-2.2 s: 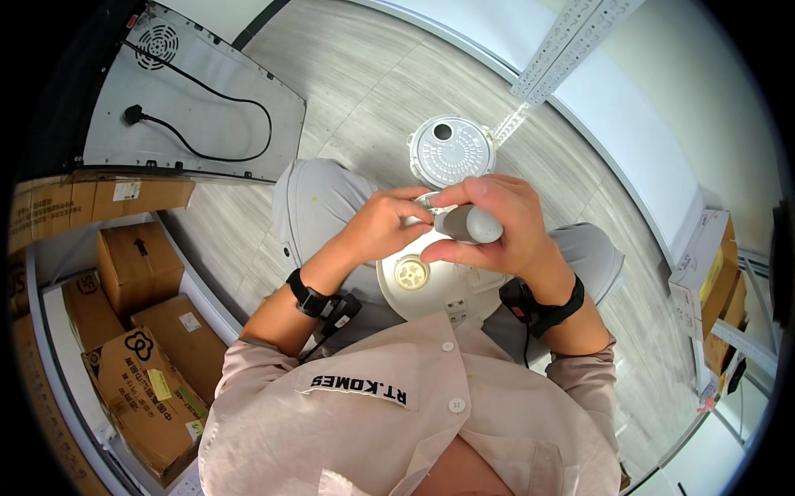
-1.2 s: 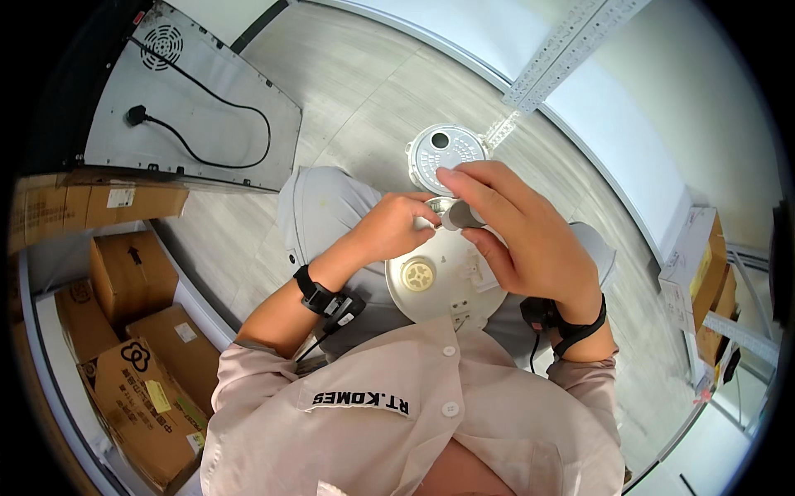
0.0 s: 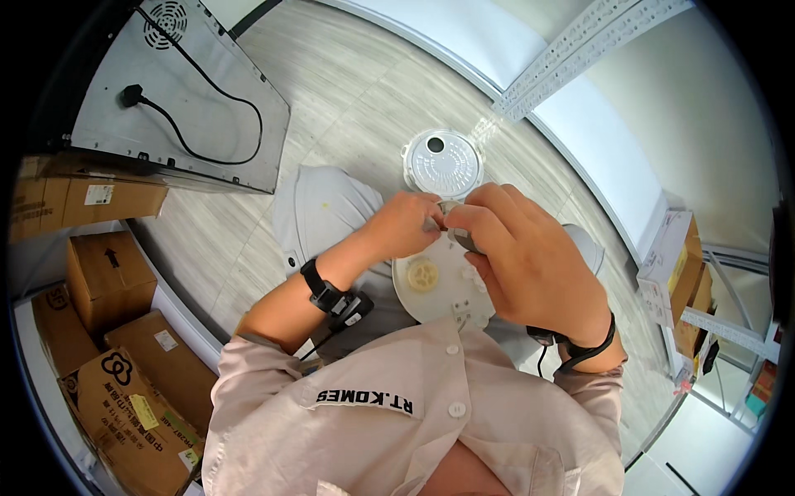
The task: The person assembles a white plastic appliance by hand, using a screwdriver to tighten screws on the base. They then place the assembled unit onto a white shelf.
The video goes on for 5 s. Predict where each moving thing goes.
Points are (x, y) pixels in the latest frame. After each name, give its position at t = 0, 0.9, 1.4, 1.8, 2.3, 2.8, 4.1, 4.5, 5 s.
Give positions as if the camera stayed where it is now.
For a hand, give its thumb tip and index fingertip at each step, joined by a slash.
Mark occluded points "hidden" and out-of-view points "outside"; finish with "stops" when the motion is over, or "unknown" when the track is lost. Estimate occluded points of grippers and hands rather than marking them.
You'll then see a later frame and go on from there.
gray-handled screwdriver: (462, 233) (476, 231) (472, 218) (481, 213) (465, 226) (458, 240) (526, 245) (579, 239) (546, 247)
left hand: (435, 233)/(441, 226) (435, 237)/(440, 231) (432, 237)/(437, 231) (434, 238)/(440, 231) (440, 237)/(441, 231) (443, 235)/(444, 229) (446, 259)/(450, 244) (446, 254)/(458, 243) (448, 235)/(446, 228)
right hand: (462, 267)/(455, 223) (471, 254)/(477, 210) (472, 233)/(478, 196) (476, 224)/(494, 199) (459, 237)/(468, 215) (456, 254)/(442, 221) (496, 267)/(481, 201) (507, 264)/(497, 257) (489, 253)/(487, 257)

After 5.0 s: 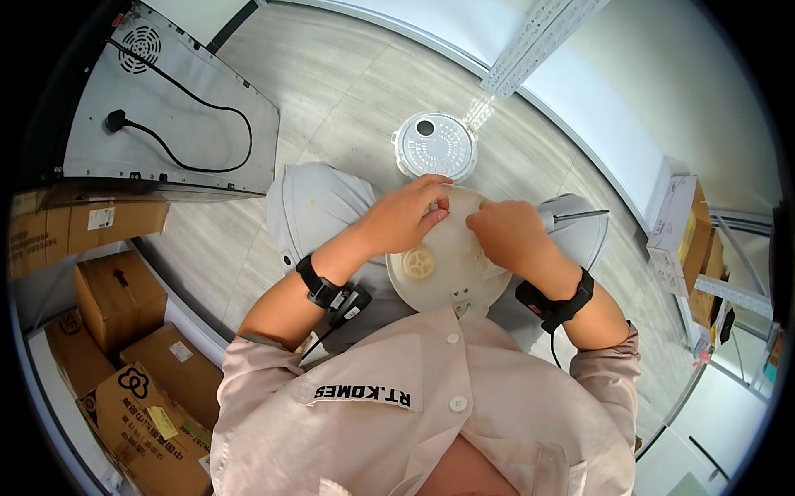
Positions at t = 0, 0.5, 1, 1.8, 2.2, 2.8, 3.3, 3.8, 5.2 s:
gray-handled screwdriver: (547, 219) (549, 200) (500, 193) (510, 169) (511, 124) (512, 127) (530, 135) (525, 177) (517, 175)
white round cooker lid: (448, 254) (452, 252) (455, 249) (453, 202) (441, 125) (418, 110) (431, 122) (429, 156) (433, 153)
small white plastic hinge cover: (482, 253) (469, 201) (464, 209) (479, 179) (478, 126) (488, 132) (498, 137) (430, 200) (429, 162)
left hand: (443, 216)/(441, 209) (436, 196)/(435, 197) (437, 188)/(439, 192) (346, 142)/(357, 146) (346, 155)/(364, 159) (349, 98)/(371, 102) (376, 96)/(390, 97) (398, 110)/(409, 119) (382, 158)/(388, 172)
right hand: (488, 231)/(486, 235) (494, 203)/(492, 191) (484, 213)/(485, 197) (496, 187)/(497, 173) (492, 130)/(499, 125) (469, 132)/(471, 136) (503, 141)/(517, 141) (451, 202)/(459, 196) (446, 163)/(447, 158)

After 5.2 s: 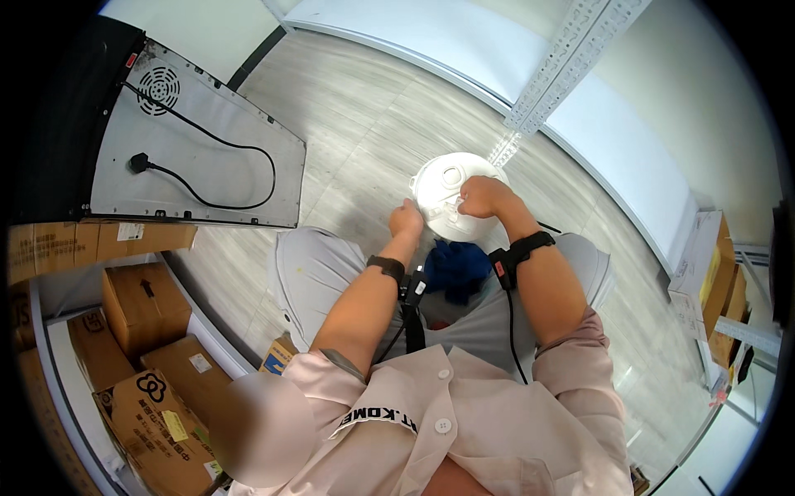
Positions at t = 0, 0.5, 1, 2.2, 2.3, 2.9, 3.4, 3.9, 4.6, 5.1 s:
gray-handled screwdriver: (537, 223) hidden hidden hidden (491, 183) (502, 177) (534, 72) hidden hidden hidden
white round cooker lid: (455, 196) (456, 193) (458, 193) (456, 192) (460, 192) (459, 200) (450, 158) hidden hidden hidden
small white plastic hinge cover: (450, 207) (448, 205) (447, 206) (451, 176) (467, 164) (485, 171) (484, 118) hidden hidden hidden
left hand: (405, 198)/(412, 211) (423, 201)/(426, 218) (425, 206)/(428, 218) (420, 192)/(418, 210) (422, 189)/(421, 210) (418, 180)/(429, 193) (381, 134)/(411, 147) unknown
right hand: (465, 210)/(468, 203) (459, 204)/(465, 194) (457, 203)/(464, 192) (459, 175)/(468, 171) (473, 161)/(482, 165) (490, 163)/(490, 175) (492, 113)/(496, 132) unknown

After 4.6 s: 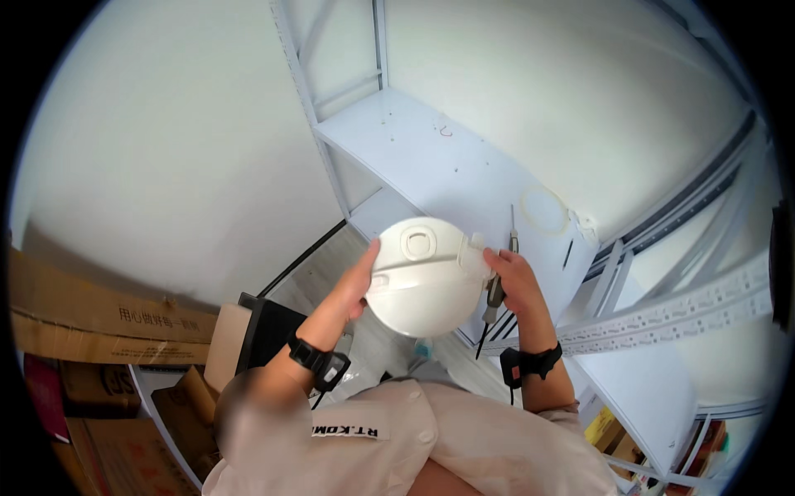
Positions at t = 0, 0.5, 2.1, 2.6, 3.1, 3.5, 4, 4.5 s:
gray-handled screwdriver: (493, 301) (476, 169) (487, 219) (496, 217) (506, 215) (503, 191) stops
white round cooker lid: (424, 275) (438, 187) (443, 158) (444, 158) (441, 160) (443, 159) (444, 150) (443, 151)
white cooker body with metal top plate: hidden hidden (426, 199) (436, 204) (436, 204) (436, 204) (426, 182) (429, 185)
small white plastic hinge cover: (472, 253) (478, 177) hidden hidden hidden hidden (494, 165) hidden
left hand: (375, 241)/(396, 255) (405, 150)/(414, 174) (424, 152)/(415, 130) (426, 150)/(413, 131) (422, 151)/(411, 131) (422, 150)/(411, 130) (426, 147)/(415, 127) (419, 134)/(416, 130)
right hand: (485, 249)/(478, 258) (487, 168)/(483, 180) (488, 216)/(488, 232) (489, 204)/(504, 214) (487, 199)/(499, 199) (490, 192)/(497, 194) (457, 176)/(477, 146) (448, 186)/(475, 145)

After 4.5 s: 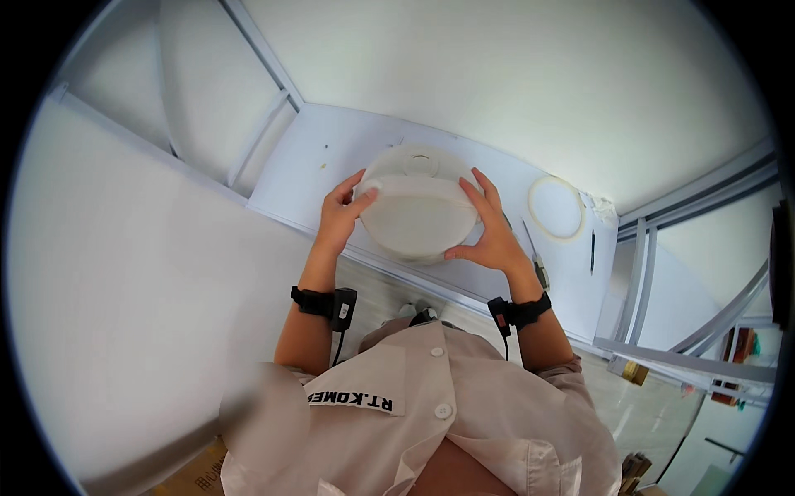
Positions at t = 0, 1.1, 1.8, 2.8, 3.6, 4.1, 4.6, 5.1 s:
white round cooker lid: (417, 202) (430, 203) (432, 203) (437, 204) (414, 196) (406, 190) (402, 177) (402, 177)
white cooker body with metal top plate: (417, 257) (400, 232) (414, 231) (418, 245) (410, 240) (405, 236) (405, 227) (405, 227)
left hand: (375, 189)/(366, 172) (390, 220)/(391, 191) (397, 235)/(395, 194) (395, 227)/(393, 194) (416, 255)/(428, 206) (382, 233)/(393, 194) (364, 225)/(378, 204) (396, 253)/(404, 254)
right hand: (444, 258)/(459, 180) (437, 219)/(439, 179) (431, 204)/(447, 187) (530, 182)/(519, 180) (489, 221)/(483, 213) (475, 233)/(461, 225) (472, 239)/(467, 237) (504, 246)/(509, 242)

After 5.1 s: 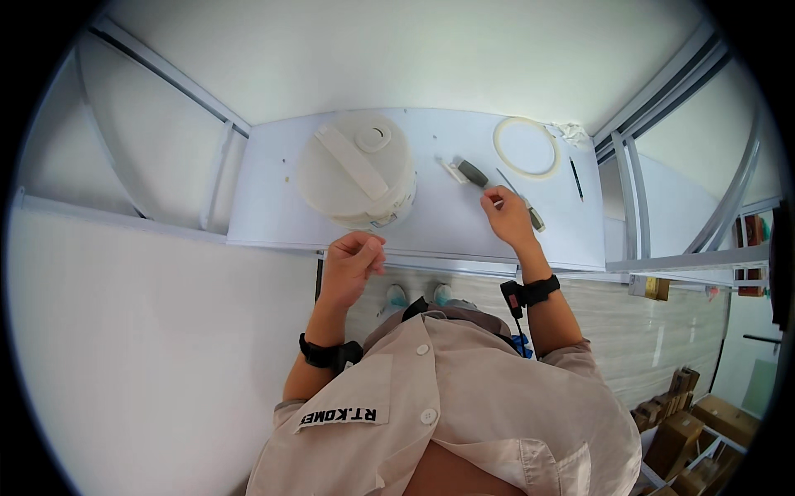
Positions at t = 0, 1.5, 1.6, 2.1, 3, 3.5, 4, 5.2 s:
gray-handled screwdriver: (478, 177) (532, 212) (541, 218) (574, 233) (566, 207) (488, 204) (448, 209) (431, 201)
small white plastic hinge cover: (453, 169) (453, 169) (453, 169) (443, 176) (494, 189) (461, 209) (415, 222) (396, 210)
left hand: (373, 238)/(381, 237) (444, 201)/(450, 201) (452, 203)/(455, 201) (451, 186)/(449, 187) (468, 182)/(479, 179) (446, 229)/(445, 211) (389, 229)/(363, 201) (389, 220)/(364, 193)
right hand: (483, 200)/(487, 195) (513, 216)/(522, 199) (521, 222)/(530, 206) (556, 238)/(564, 223) (543, 216)/(549, 203) (457, 213)/(460, 193) (425, 219)/(431, 203) (405, 209)/(416, 200)

